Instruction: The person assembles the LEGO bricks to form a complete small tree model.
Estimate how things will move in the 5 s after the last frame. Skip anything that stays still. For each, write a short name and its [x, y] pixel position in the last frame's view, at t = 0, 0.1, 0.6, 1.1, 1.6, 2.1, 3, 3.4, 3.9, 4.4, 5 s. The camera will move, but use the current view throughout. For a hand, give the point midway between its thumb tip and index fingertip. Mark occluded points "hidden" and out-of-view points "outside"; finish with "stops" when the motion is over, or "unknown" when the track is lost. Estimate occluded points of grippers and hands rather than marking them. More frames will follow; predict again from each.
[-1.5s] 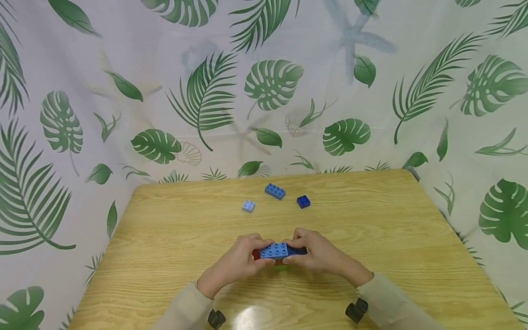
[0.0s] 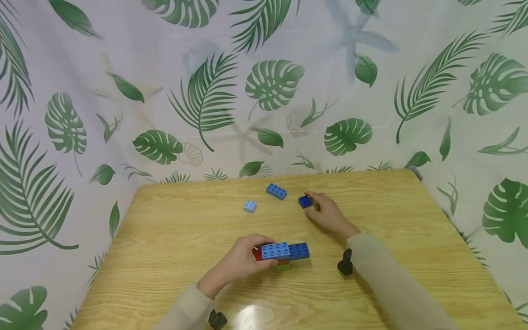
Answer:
dark blue square LEGO brick: [304, 202] [305, 201] [305, 204] [304, 207] [297, 221] [296, 242] [296, 248] [295, 248] [295, 246] [298, 249] [298, 251]
right hand: [311, 198] [310, 198] [310, 200] [309, 204] [303, 217] [299, 236] [300, 243] [300, 242] [298, 241] [299, 244] [299, 218]

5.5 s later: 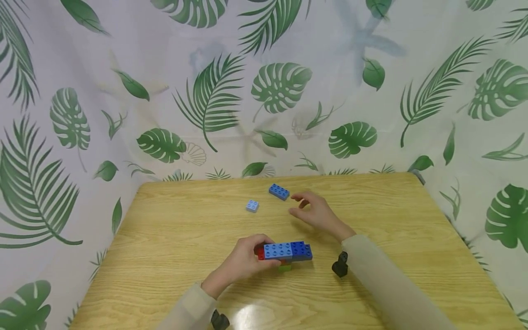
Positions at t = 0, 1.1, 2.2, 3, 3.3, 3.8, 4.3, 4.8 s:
blue rectangular LEGO brick: [279, 192] [280, 194] [280, 194] [284, 199] [285, 210] [287, 228] [289, 244] [288, 249]
right hand: [297, 201] [294, 193] [293, 193] [298, 198] [300, 207] [302, 223] [303, 236] [301, 242]

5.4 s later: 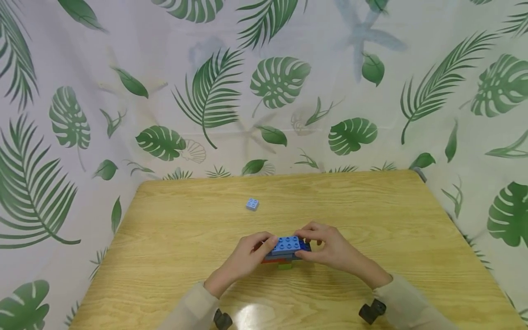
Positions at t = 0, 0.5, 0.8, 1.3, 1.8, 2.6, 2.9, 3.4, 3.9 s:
pale blue square LEGO brick: [252, 204] [252, 204] [252, 204] [252, 204] [252, 204] [252, 204] [252, 204] [251, 204] [265, 205]
left hand: [285, 233] [286, 235] [285, 235] [286, 235] [285, 234] [259, 203] [261, 203] [261, 203] [273, 204]

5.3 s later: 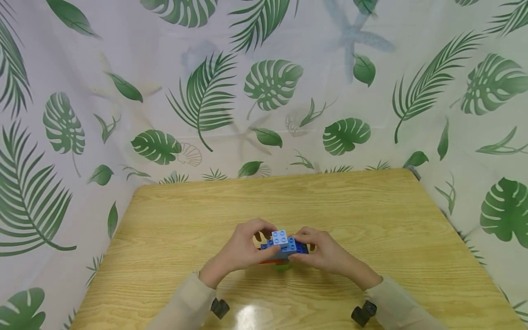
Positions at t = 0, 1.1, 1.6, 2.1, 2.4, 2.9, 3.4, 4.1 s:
multicolored LEGO tree model: [282, 255] [282, 253] [282, 253] [281, 253] [278, 242] [276, 224] stops
dark blue square LEGO brick: [299, 247] [299, 245] [299, 246] [299, 246] [297, 235] [287, 215] stops
blue rectangular LEGO brick: [285, 248] [283, 250] [283, 249] [282, 250] [280, 233] [275, 210] stops
pale blue square LEGO brick: [280, 238] [280, 239] [279, 239] [280, 241] [280, 223] [273, 202] [274, 205] [273, 208]
left hand: [285, 235] [286, 238] [286, 238] [279, 246] [275, 231] [271, 214] [270, 220] [269, 221]
right hand: [294, 239] [294, 238] [294, 238] [294, 239] [292, 229] [293, 212] [294, 215] [293, 217]

